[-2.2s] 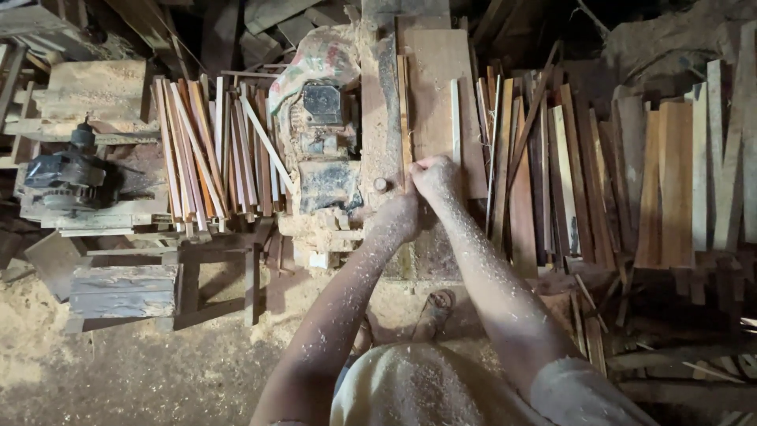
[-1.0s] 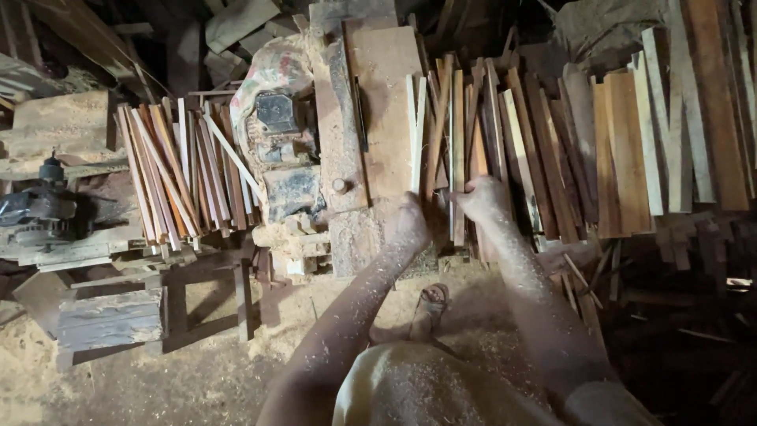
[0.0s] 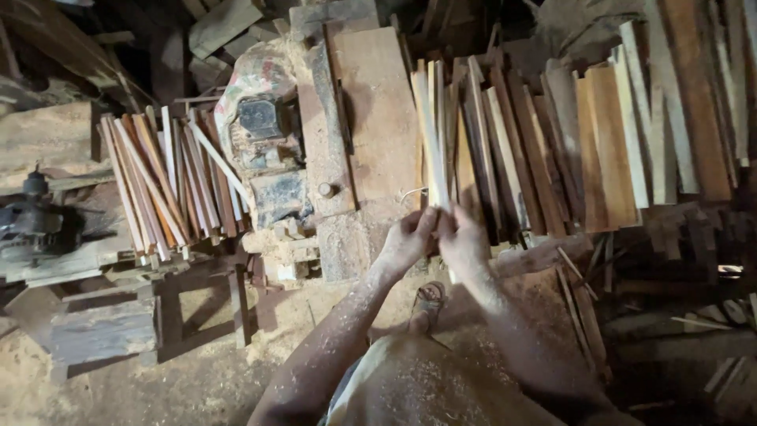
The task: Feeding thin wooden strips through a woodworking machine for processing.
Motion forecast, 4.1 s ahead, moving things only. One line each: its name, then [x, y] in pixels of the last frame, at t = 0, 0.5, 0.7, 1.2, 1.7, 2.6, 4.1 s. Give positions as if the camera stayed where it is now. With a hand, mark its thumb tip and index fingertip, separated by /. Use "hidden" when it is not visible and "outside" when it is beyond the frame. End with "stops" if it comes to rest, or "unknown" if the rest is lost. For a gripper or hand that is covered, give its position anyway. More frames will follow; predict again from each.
pale wooden strip: [440, 148] [386, 239] [364, 217] [369, 202] [359, 182] [351, 164] [360, 208]
left hand: [443, 209]/[445, 221] [391, 259]/[396, 269] [386, 282]/[376, 276] [400, 320]/[384, 275] [392, 299]/[375, 249] [371, 257]/[364, 226] [394, 313]/[379, 271]
right hand: [439, 208]/[443, 196] [365, 204]/[372, 198] [355, 203]/[360, 204] [356, 190]/[361, 188] [366, 222]/[370, 218] [366, 197]/[371, 193] [350, 207]/[356, 200]

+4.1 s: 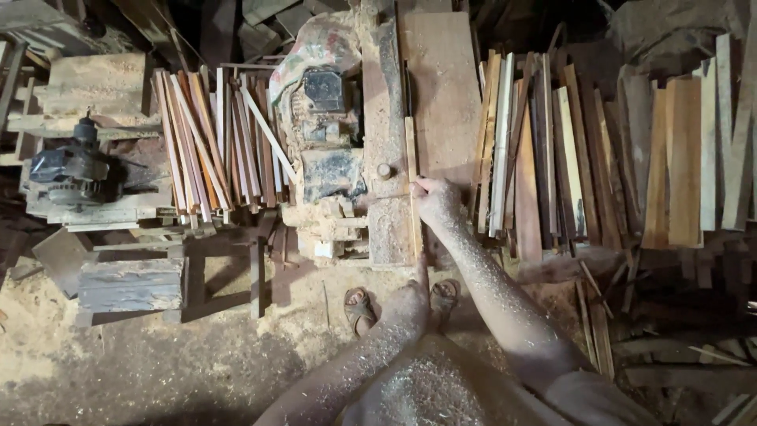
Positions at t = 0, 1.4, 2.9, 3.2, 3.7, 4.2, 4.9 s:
pale wooden strip: [413, 189] [407, 108] [462, 150] [463, 135] [465, 135] hidden hidden
bunch of thin light wooden strips: [493, 140] [493, 140] [493, 140] [493, 140] [479, 141] [392, 108] [155, 144]
left hand: [433, 299]/[425, 254] [422, 209]/[412, 155] [472, 229]/[463, 233] [473, 212]/[464, 220] [475, 210]/[460, 220] [384, 220]/[384, 224] [197, 194]/[191, 201]
right hand: [403, 187]/[408, 181] [412, 151]/[417, 149] [505, 206]/[512, 198] [479, 210]/[486, 207] [478, 217]/[481, 215] [394, 228]/[395, 210] [220, 203]/[219, 199]

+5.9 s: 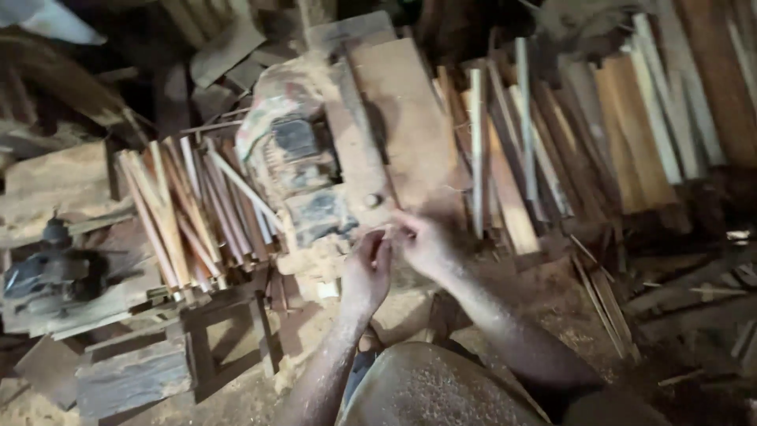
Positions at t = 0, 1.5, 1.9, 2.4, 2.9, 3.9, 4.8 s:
reddish-brown wooden board: [506, 189] [466, 176] [426, 223] [396, 232] [391, 220] [385, 195] [376, 174]
left hand: [389, 240]/[387, 231] [466, 188]/[460, 185] [427, 233]/[419, 234] [412, 293]/[406, 287] [421, 322]/[399, 275] [417, 291]/[396, 242] [406, 269]/[387, 219]
right hand: [401, 233]/[392, 213] [471, 214]/[481, 182] [415, 190]/[419, 177] [390, 210]/[393, 201] [381, 196]/[386, 186] [387, 202]/[392, 195] [381, 182]/[386, 177]

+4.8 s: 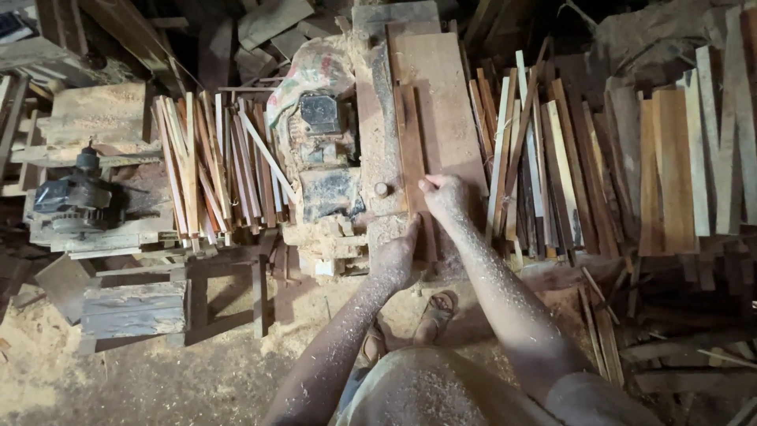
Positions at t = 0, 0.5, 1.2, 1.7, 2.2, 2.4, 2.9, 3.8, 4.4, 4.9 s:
reddish-brown wooden board: [415, 173] [415, 160] [418, 196] [487, 204] [424, 239] [424, 233] [423, 219] [418, 192] [415, 174] [413, 157]
left hand: [425, 273]/[416, 220] [421, 252]/[418, 205] [440, 277]/[422, 252] [435, 280]/[409, 240] [459, 329]/[432, 310] [425, 340]/[426, 335] [425, 298]/[431, 270] [422, 286]/[423, 237] [428, 272]/[416, 216] [411, 237]/[415, 204]
right hand: [418, 182]/[424, 178] [418, 169]/[422, 165] [421, 212]/[427, 208] [458, 230]/[468, 209] [403, 227]/[423, 218] [401, 220]/[421, 215] [401, 208]/[420, 205] [415, 212]/[425, 206] [412, 192]/[422, 187] [409, 175]/[420, 170]

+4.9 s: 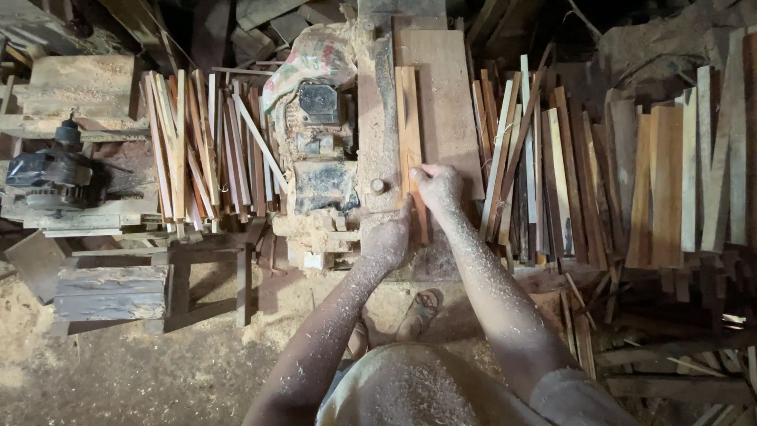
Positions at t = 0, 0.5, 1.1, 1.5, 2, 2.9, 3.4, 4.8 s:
reddish-brown wooden board: [410, 154] [414, 139] [432, 256] [488, 207] [422, 250] [409, 217] [405, 190] [405, 135]
left hand: [403, 234]/[409, 201] [417, 224]/[412, 206] [431, 321]/[424, 315] [478, 238]/[467, 238] [425, 299]/[421, 293] [422, 285]/[422, 259] [400, 278]/[411, 244] [428, 243]/[414, 209]
right hand: [405, 171]/[416, 167] [411, 153]/[419, 151] [438, 266]/[445, 254] [488, 210]/[491, 206] [402, 226]/[415, 214] [394, 195]/[402, 195] [405, 189]/[408, 198] [407, 159]/[411, 158]

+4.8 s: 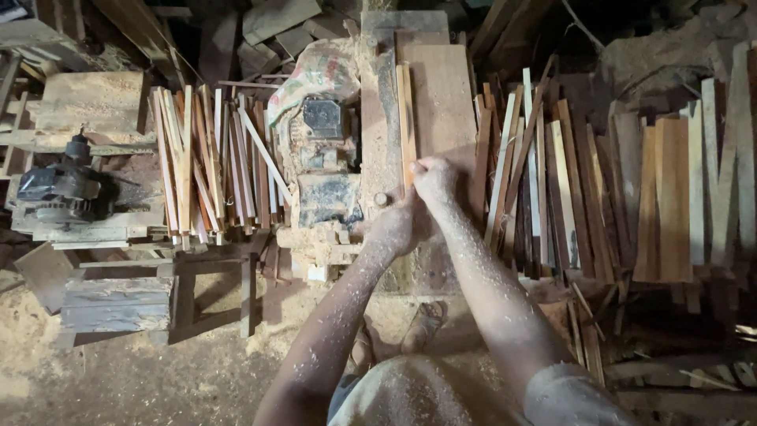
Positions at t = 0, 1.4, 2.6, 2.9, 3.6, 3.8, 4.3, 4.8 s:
reddish-brown wooden board: [407, 144] [412, 238] [412, 210] [413, 198] [410, 173] [409, 167] [407, 149] [411, 241]
left hand: [430, 253]/[416, 218] [430, 317]/[411, 281] [426, 311]/[420, 273] [415, 298]/[423, 248] [434, 281]/[418, 238] [421, 274]/[416, 227] [427, 250]/[410, 193] [399, 325]/[415, 302]
right hand: [409, 168]/[413, 168] [406, 227]/[412, 220] [406, 200]/[412, 200] [409, 191]/[414, 192] [411, 206]/[417, 203] [412, 198]/[417, 195] [409, 180]/[413, 178] [413, 284]/[424, 276]

